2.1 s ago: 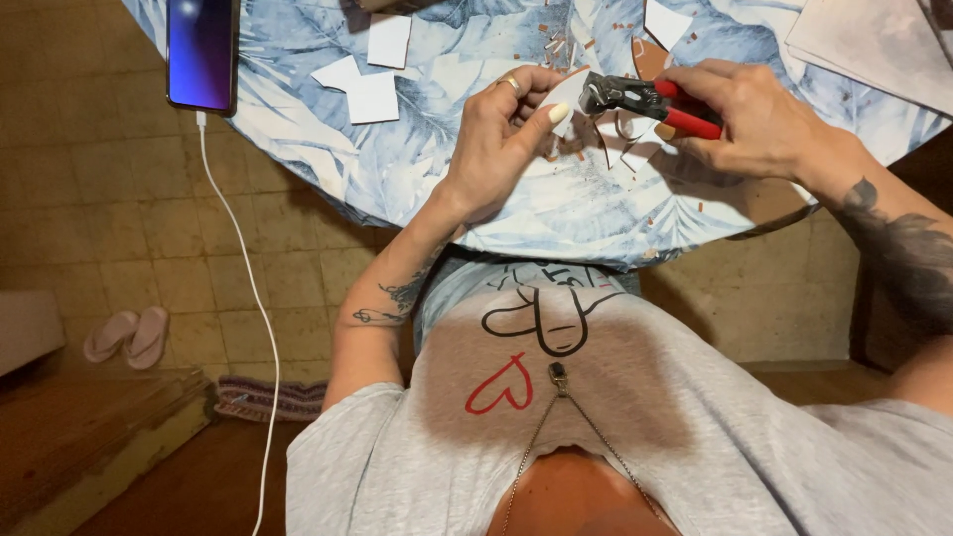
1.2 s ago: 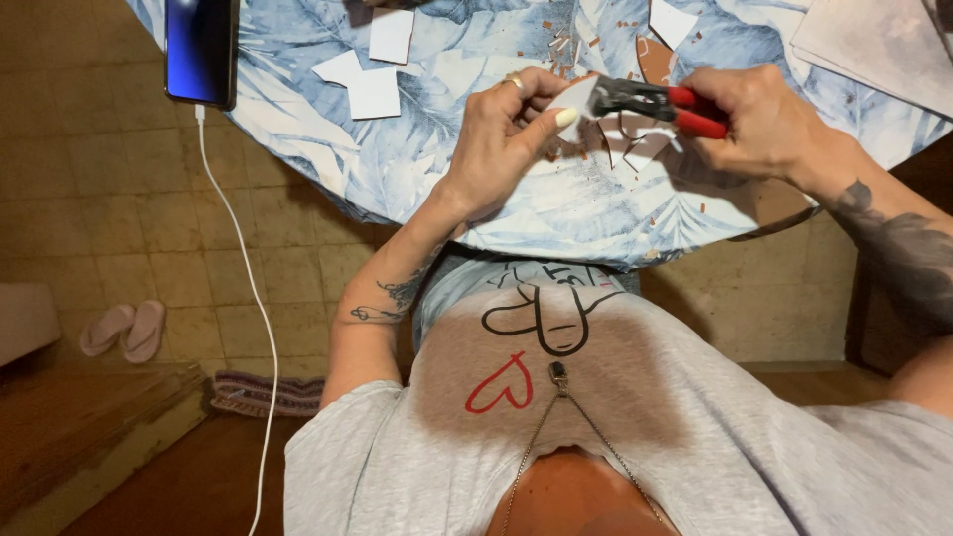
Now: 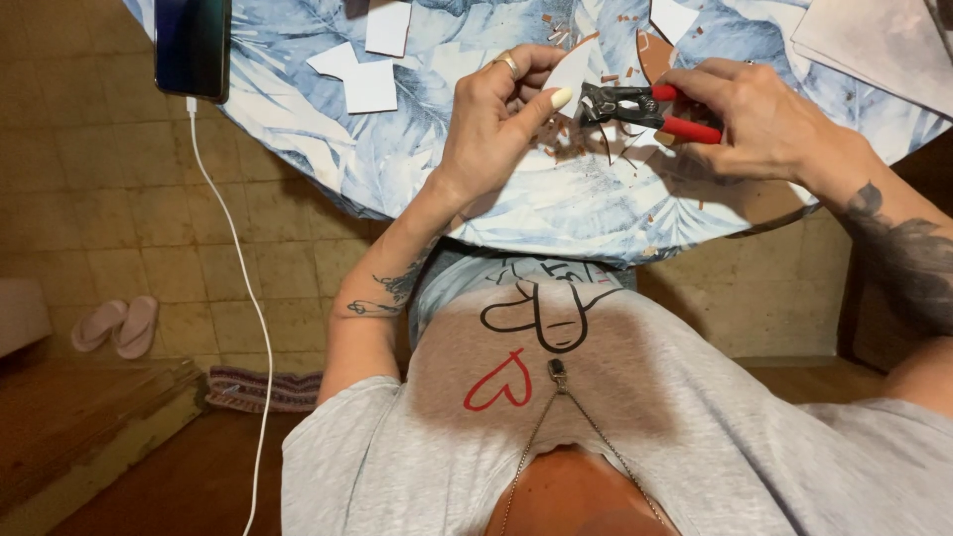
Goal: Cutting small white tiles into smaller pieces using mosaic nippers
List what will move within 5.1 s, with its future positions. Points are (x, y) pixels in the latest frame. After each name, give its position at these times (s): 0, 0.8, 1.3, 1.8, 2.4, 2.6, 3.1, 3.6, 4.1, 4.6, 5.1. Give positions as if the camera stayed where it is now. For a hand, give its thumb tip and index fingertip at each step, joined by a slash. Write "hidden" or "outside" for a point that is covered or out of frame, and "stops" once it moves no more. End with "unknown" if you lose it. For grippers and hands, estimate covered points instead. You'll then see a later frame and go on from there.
right hand: (688, 143)/(665, 80) (690, 144)/(660, 93) (687, 141)/(664, 78) (686, 140)/(662, 72) (686, 131)/(685, 113) (689, 138)/(672, 84) (682, 141)/(663, 79) (690, 130)/(682, 113) (686, 138)/(666, 78) (688, 133)/(679, 106) (687, 139)/(664, 77)

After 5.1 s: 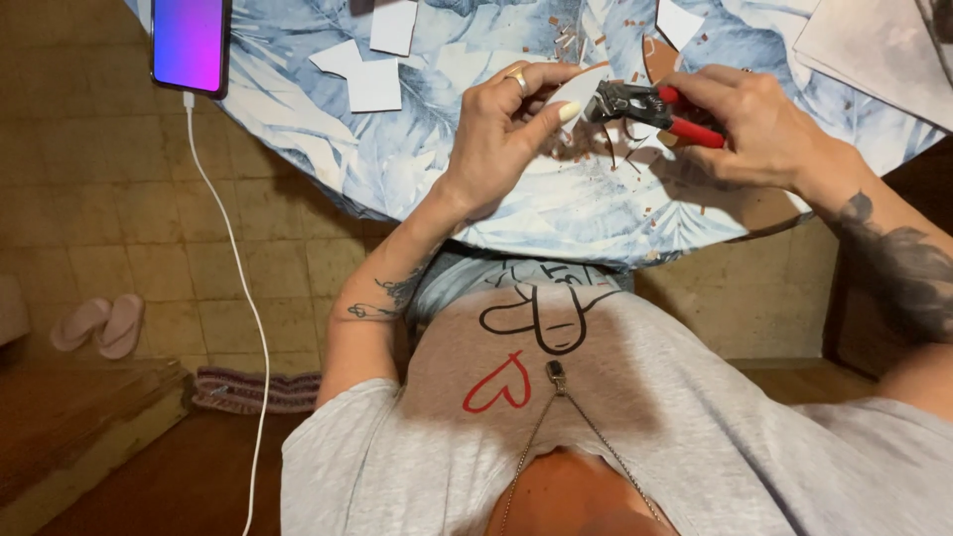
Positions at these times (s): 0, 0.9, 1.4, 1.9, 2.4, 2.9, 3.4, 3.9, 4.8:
red-handled mosaic nippers: (649, 109) (652, 102) (651, 102) (650, 104) (646, 93) (646, 95) (646, 97) (645, 98) (811, 110)
leaf-shaped white tile piece: (579, 92) (577, 91) (575, 93) (577, 93) (567, 85) (569, 92) (570, 92) (571, 94) (399, 94)
left hand: (574, 105)/(577, 70) (571, 103)/(577, 68) (572, 104)/(576, 72) (570, 105)/(579, 76) (567, 89)/(571, 73) (567, 91)/(572, 74) (567, 94)/(571, 78) (568, 95)/(572, 77) (391, 106)/(384, 69)
right hand: (690, 143)/(668, 81) (691, 138)/(672, 81) (691, 141)/(671, 81) (691, 141)/(667, 82) (692, 133)/(677, 72) (685, 131)/(670, 79) (687, 134)/(671, 81) (689, 135)/(669, 82) (747, 139)/(754, 111)

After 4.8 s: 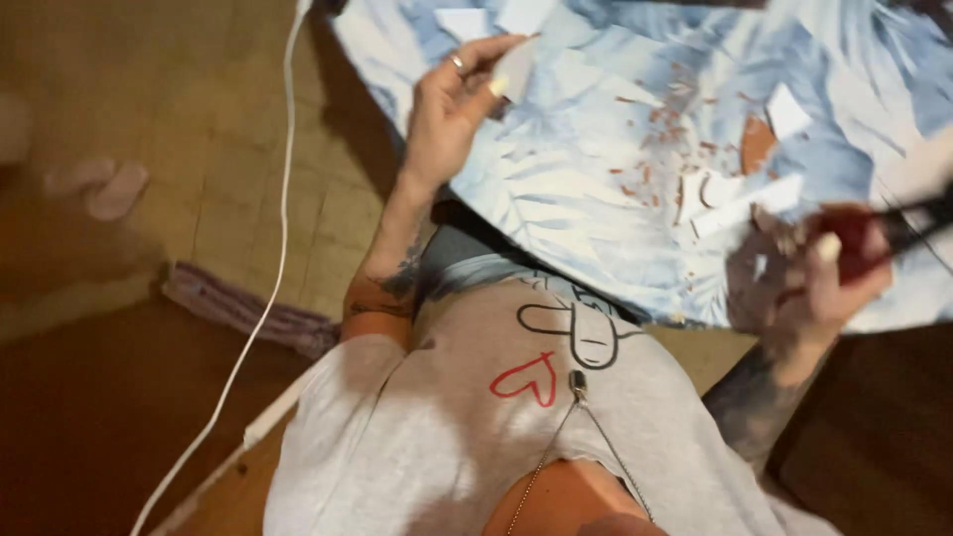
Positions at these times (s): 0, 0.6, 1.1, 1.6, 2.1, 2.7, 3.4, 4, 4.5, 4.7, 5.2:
red-handled mosaic nippers: (890, 231) (889, 262) (865, 255) (901, 256) (899, 263) (907, 257) (752, 149) (695, 125) (699, 128) (700, 130) (704, 137)
leaf-shaped white tile piece: (515, 70) (496, 74) (481, 77) stops
long white tile strip: (748, 205) (748, 205) (748, 205) (748, 205) (775, 192) (761, 187) (620, 123) (613, 119) (615, 124) (617, 123) (611, 115)
left hand: (512, 77)/(523, 40) (586, 124)/(592, 82) (720, 208)/(725, 163) (723, 228)/(722, 181) (778, 187)/(784, 177) (780, 153)/(781, 134) (618, 130)/(631, 130) (608, 118)/(614, 119) (609, 119)/(616, 120) (611, 118)/(623, 118) (601, 110)/(606, 109)
right hand: (820, 236)/(833, 212) (820, 259)/(838, 235) (794, 259)/(822, 223) (825, 259)/(841, 225) (831, 267)/(838, 230) (828, 255)/(841, 225) (767, 190)/(779, 138) (747, 171)/(734, 99) (755, 172)/(741, 102) (755, 173)/(740, 103) (739, 179)/(751, 120)

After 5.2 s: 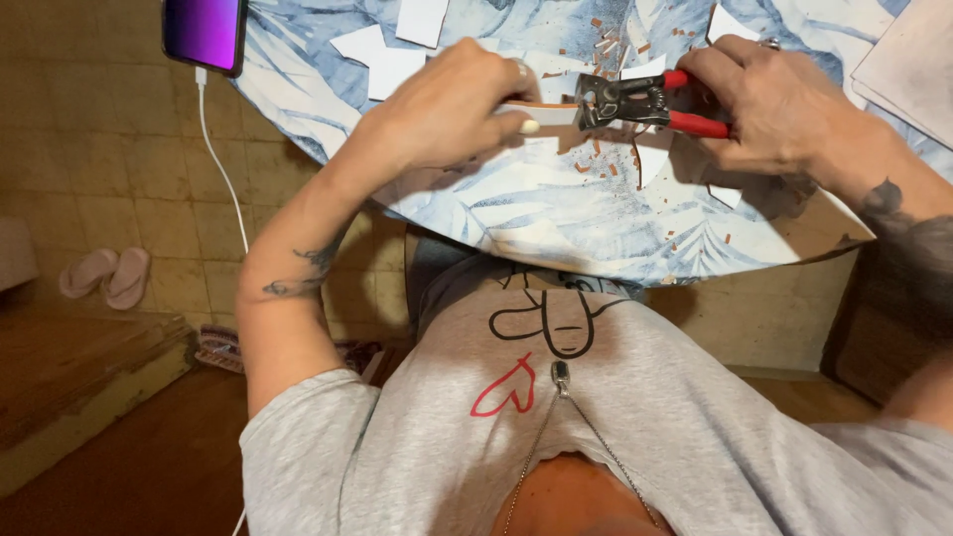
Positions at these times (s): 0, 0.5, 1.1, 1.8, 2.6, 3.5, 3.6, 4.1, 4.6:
red-handled mosaic nippers: (646, 103) (657, 82) (644, 104) (642, 97) (649, 96) (663, 79) (670, 67) (669, 96) (661, 111)
long white tile strip: (539, 115) (537, 106) (540, 119) (544, 116) (553, 121) (561, 120) (567, 111) (588, 121) (583, 142)
left hand: (522, 118)/(529, 112) (513, 102)/(524, 102) (521, 114)/(540, 109) (517, 119)/(556, 101) (525, 112)/(553, 106) (537, 107)/(566, 104) (549, 104)/(574, 96) (583, 124)/(588, 103) (568, 135)/(581, 134)
right hand: (693, 138)/(691, 72) (697, 118)/(698, 45) (701, 122)/(699, 82) (693, 140)/(675, 56) (700, 133)/(686, 58) (715, 104)/(709, 78) (704, 112)/(706, 62) (700, 149)/(696, 68) (715, 151)/(688, 81)

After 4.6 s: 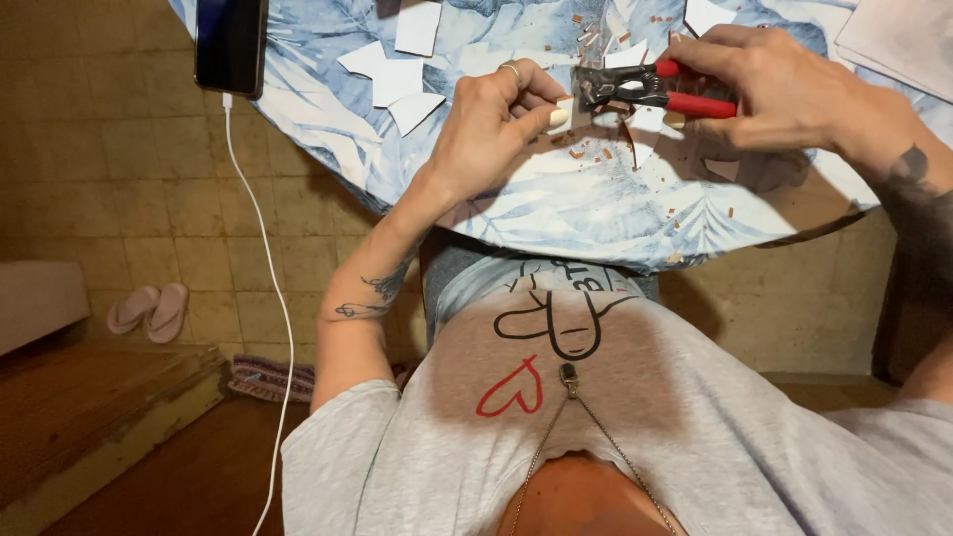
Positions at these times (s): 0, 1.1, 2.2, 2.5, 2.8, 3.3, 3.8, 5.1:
red-handled mosaic nippers: (643, 88) (652, 79) (878, 107) (888, 118) (890, 120) (890, 125) (874, 124) outside
long white tile strip: (566, 115) (556, 93) (546, 86) (546, 86) (546, 86) hidden hidden hidden
left hand: (551, 109)/(562, 106) (529, 55)/(584, 50) (686, 293)/(753, 240) (697, 271)/(749, 218) (706, 186)/(755, 97) (577, 158)/(621, 130) (543, 110)/(538, 63) outside
right hand: (700, 119)/(666, 56) (683, 126)/(675, 58) (824, 119)/(933, 77) (833, 126)/(945, 81) (835, 124)/(946, 82) (835, 135)/(928, 100) (828, 127)/(909, 83) (709, 29)/outside

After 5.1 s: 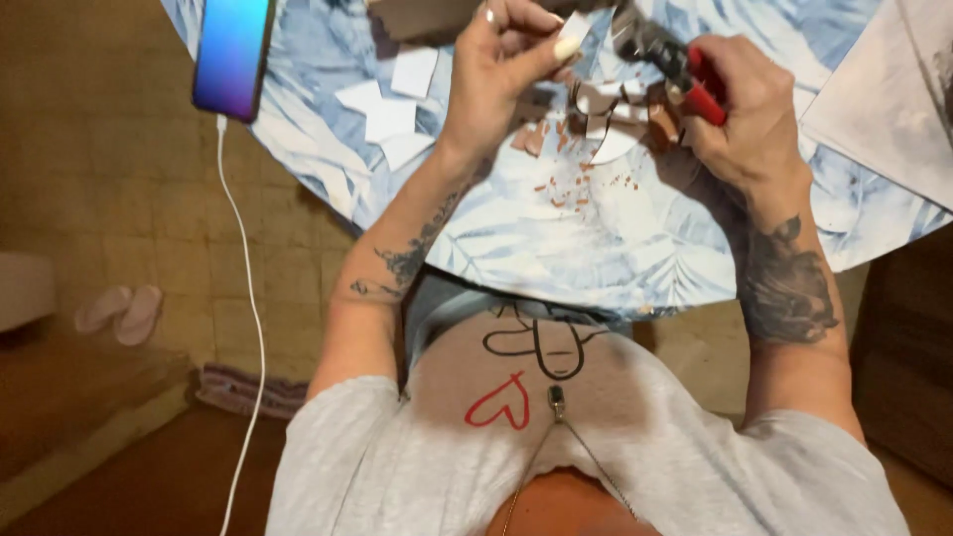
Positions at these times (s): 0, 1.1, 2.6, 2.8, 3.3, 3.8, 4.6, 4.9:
red-handled mosaic nippers: (670, 63) (643, 92) hidden (640, 93) stops
small white tile piece: (573, 31) (571, 75) (586, 99) (579, 85) stops
left hand: (572, 43)/(563, 15) (567, 77)/(569, 50) (581, 93)/(583, 83) (571, 78)/(575, 67) stops
right hand: (693, 97)/(689, 54) (668, 132)/(669, 72) unknown

